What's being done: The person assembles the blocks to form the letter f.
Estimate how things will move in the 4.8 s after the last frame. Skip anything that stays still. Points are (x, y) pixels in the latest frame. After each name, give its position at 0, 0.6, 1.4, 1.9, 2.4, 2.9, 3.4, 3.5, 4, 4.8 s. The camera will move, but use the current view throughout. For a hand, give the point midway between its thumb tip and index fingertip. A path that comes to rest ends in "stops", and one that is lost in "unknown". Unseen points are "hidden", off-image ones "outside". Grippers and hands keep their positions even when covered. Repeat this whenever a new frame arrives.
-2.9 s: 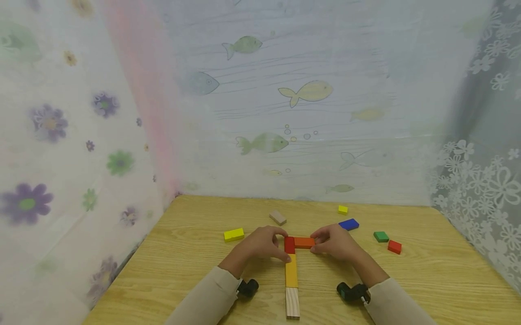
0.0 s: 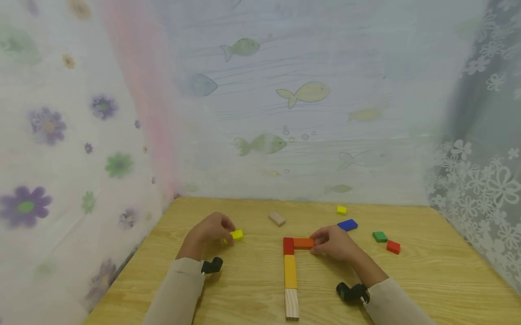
long yellow block: (234, 236) (236, 236) (246, 232) (255, 231) (263, 237) (270, 240) (273, 242) stops
left hand: (231, 237) (232, 236) (244, 232) (254, 231) (262, 235) (267, 240) (270, 242) (271, 242) (271, 243) (266, 243)

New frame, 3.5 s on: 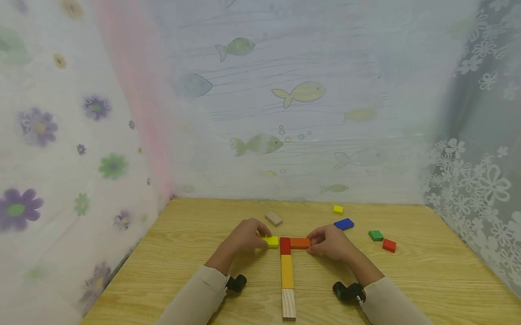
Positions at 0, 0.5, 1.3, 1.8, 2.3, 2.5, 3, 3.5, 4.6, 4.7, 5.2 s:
plain wooden block: (274, 218) (274, 218) (274, 218) (274, 218) (274, 218) (274, 218) (274, 218) (274, 218) (283, 216) (288, 217) (305, 222)
right hand: (305, 244) (305, 244) (305, 244) (305, 244) (305, 244) (305, 245) (305, 244) (304, 239) (288, 221) (293, 221) (307, 226)

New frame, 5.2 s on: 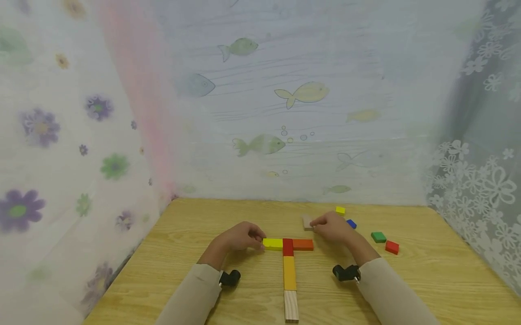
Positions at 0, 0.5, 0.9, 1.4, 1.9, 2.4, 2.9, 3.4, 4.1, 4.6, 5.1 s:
plain wooden block: (307, 223) (308, 223) (307, 221) (298, 222) (290, 227) (287, 229) stops
right hand: (310, 227) (309, 221) (307, 222) (297, 222) (290, 225) (287, 229) stops

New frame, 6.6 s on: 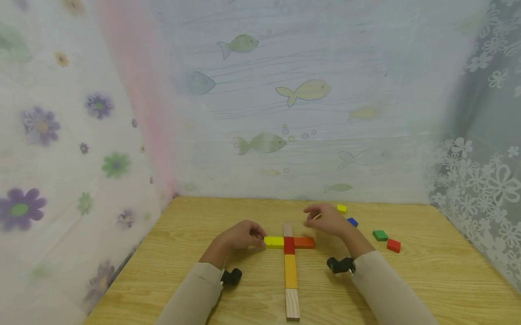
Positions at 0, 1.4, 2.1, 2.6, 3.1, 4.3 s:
blue block: (352, 222) (352, 222) (344, 223) (342, 225) (342, 224) (337, 218)
right hand: (302, 217) (343, 212) (339, 218) (345, 221) (345, 222) (340, 218)

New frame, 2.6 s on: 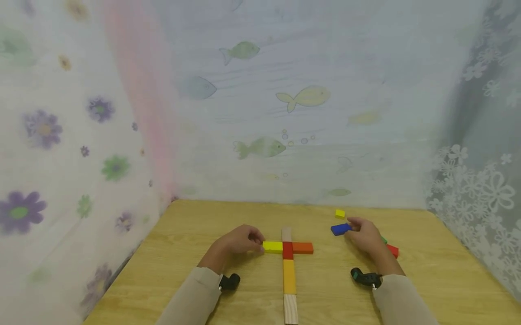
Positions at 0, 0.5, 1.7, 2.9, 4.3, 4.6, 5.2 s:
blue block: (341, 229) (341, 228) (336, 223) (311, 220) (294, 222) stops
right hand: (344, 225) (343, 226) (339, 223) (313, 217) (299, 221) stops

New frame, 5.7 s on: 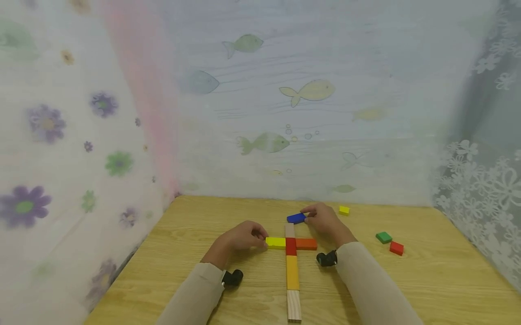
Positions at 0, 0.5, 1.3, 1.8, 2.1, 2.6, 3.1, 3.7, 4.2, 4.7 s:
small yellow block: (344, 210) (344, 210) (344, 210) (344, 210) (344, 210) (345, 209) (342, 210) (341, 210) (334, 209) (327, 208)
right hand: (301, 216) (302, 216) (307, 213) (324, 205) (333, 205) (342, 208) (342, 211) (341, 212) (334, 210) (327, 209)

